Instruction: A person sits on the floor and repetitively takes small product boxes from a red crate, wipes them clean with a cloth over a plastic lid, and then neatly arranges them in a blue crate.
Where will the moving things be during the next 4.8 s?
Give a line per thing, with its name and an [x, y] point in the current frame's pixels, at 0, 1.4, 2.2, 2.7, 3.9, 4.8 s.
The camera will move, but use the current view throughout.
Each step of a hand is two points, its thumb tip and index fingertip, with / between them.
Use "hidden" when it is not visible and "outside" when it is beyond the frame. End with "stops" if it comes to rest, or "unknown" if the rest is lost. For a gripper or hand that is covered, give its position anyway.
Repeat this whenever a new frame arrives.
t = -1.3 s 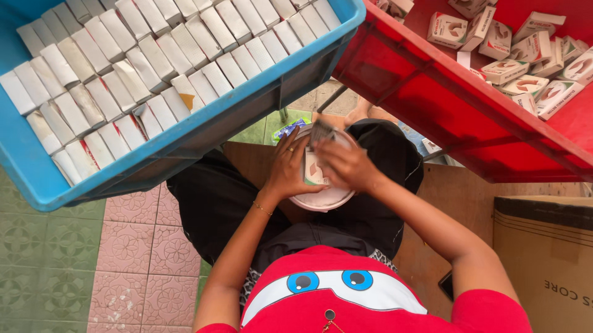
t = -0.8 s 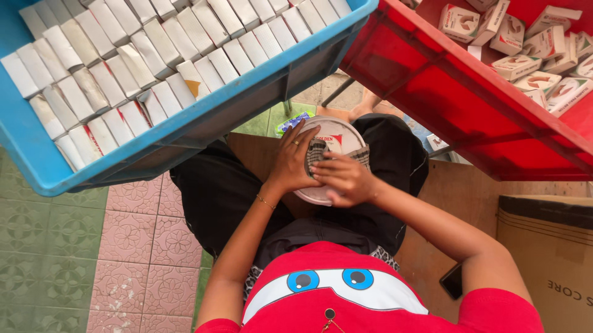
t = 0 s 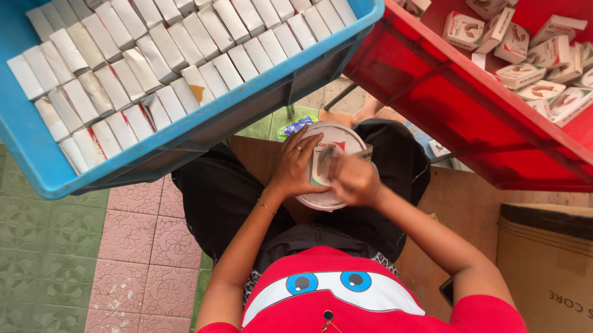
grey striped cloth: [341, 159] [348, 152] [358, 166] [363, 158] [362, 166] [362, 156]
right hand: [329, 183]/[332, 182] [332, 183]/[325, 165] [316, 203]/[314, 184] [331, 189]/[326, 170] [331, 212]/[324, 190] [323, 191]/[319, 172]

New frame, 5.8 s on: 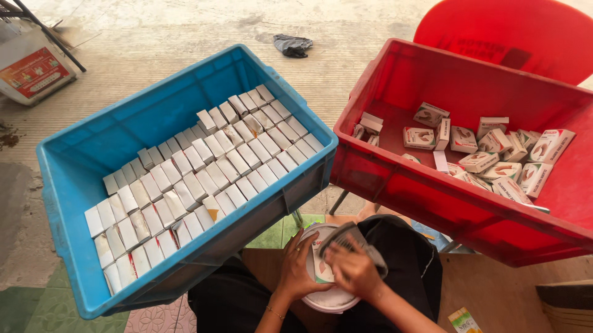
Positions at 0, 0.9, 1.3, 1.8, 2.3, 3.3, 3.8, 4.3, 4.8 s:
small white product box: [325, 263] [324, 259] [326, 262] [324, 253] [326, 263] [324, 263] [329, 258] [326, 250] [328, 262]
grey striped cloth: [355, 242] [353, 249] [359, 242] [354, 258] [347, 242] [347, 245] [352, 257] [351, 255] [334, 245]
left hand: [335, 284]/[317, 236] [333, 282]/[317, 235] [338, 283]/[318, 233] [326, 276]/[318, 234] [334, 288]/[318, 236] [331, 287]/[315, 238] [334, 293]/[326, 237] [336, 281]/[325, 231] [337, 280]/[329, 233]
right hand: [334, 263]/[326, 259] [333, 273]/[322, 270] [340, 256]/[331, 252] [327, 296]/[318, 281] [337, 261]/[332, 252] [325, 268]/[325, 245] [347, 276]/[342, 277] [335, 284]/[325, 273] [336, 271]/[321, 259]

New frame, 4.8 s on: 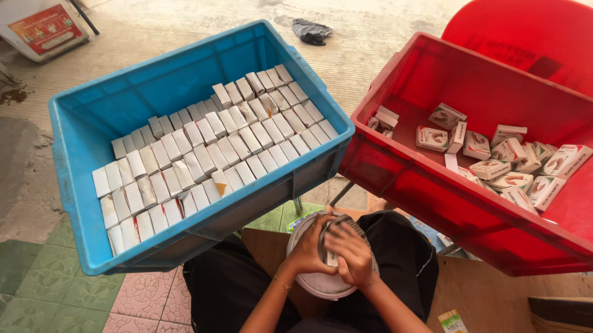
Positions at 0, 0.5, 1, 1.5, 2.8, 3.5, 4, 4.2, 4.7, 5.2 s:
small white product box: [332, 248] [335, 241] [332, 243] [333, 236] [335, 231] [337, 241] [335, 232] [338, 245] [337, 233] [338, 246]
grey striped cloth: [340, 232] [343, 238] [332, 242] [340, 241] [348, 235] [341, 231] [350, 232] [343, 224] [356, 239] [343, 228]
right hand: [340, 258]/[325, 245] [345, 264]/[338, 264] [338, 258]/[332, 252] [334, 270]/[328, 264] [346, 264]/[330, 249] [353, 251]/[336, 234] [335, 274]/[319, 255] [349, 250]/[335, 232] [336, 275]/[322, 252] [336, 239]/[339, 239]

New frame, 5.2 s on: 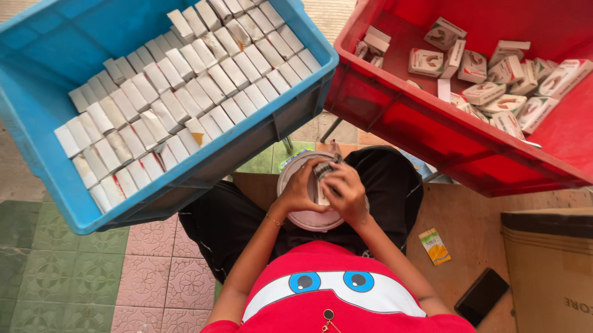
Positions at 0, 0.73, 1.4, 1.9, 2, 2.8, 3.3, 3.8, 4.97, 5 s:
small white product box: [323, 188] [322, 177] [314, 191] [314, 183] [316, 178] [312, 186] [313, 179] [313, 175] [314, 183] [313, 176]
left hand: [330, 208]/[325, 161] [330, 212]/[325, 162] [321, 211]/[313, 162] [313, 207]/[305, 162] [313, 207]/[306, 161] [315, 207]/[307, 164] [315, 208]/[307, 162] stops
right hand: [321, 182]/[324, 181] [328, 200]/[321, 201] [321, 208]/[310, 183] [317, 205]/[309, 187] [314, 218]/[306, 206] [314, 187]/[306, 176] [311, 204]/[303, 190] [312, 200]/[301, 192] [315, 196]/[309, 185] [311, 202]/[306, 190]

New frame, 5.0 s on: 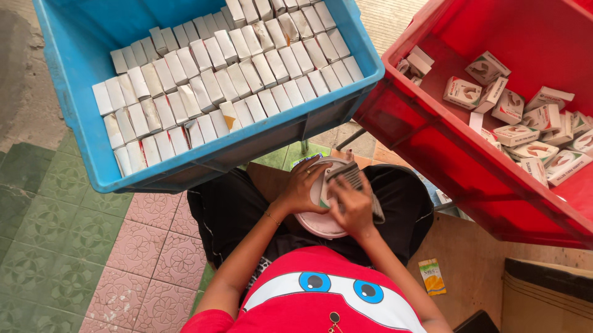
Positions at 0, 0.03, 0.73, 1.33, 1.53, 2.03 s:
grey striped cloth: [352, 182] [350, 186] [354, 192] [353, 182] [358, 176] [361, 192]
right hand: [330, 201]/[326, 190] [325, 207]/[322, 194] [323, 223]/[318, 208] [317, 203]/[328, 176] [333, 190]/[336, 167] [323, 220]/[327, 199]

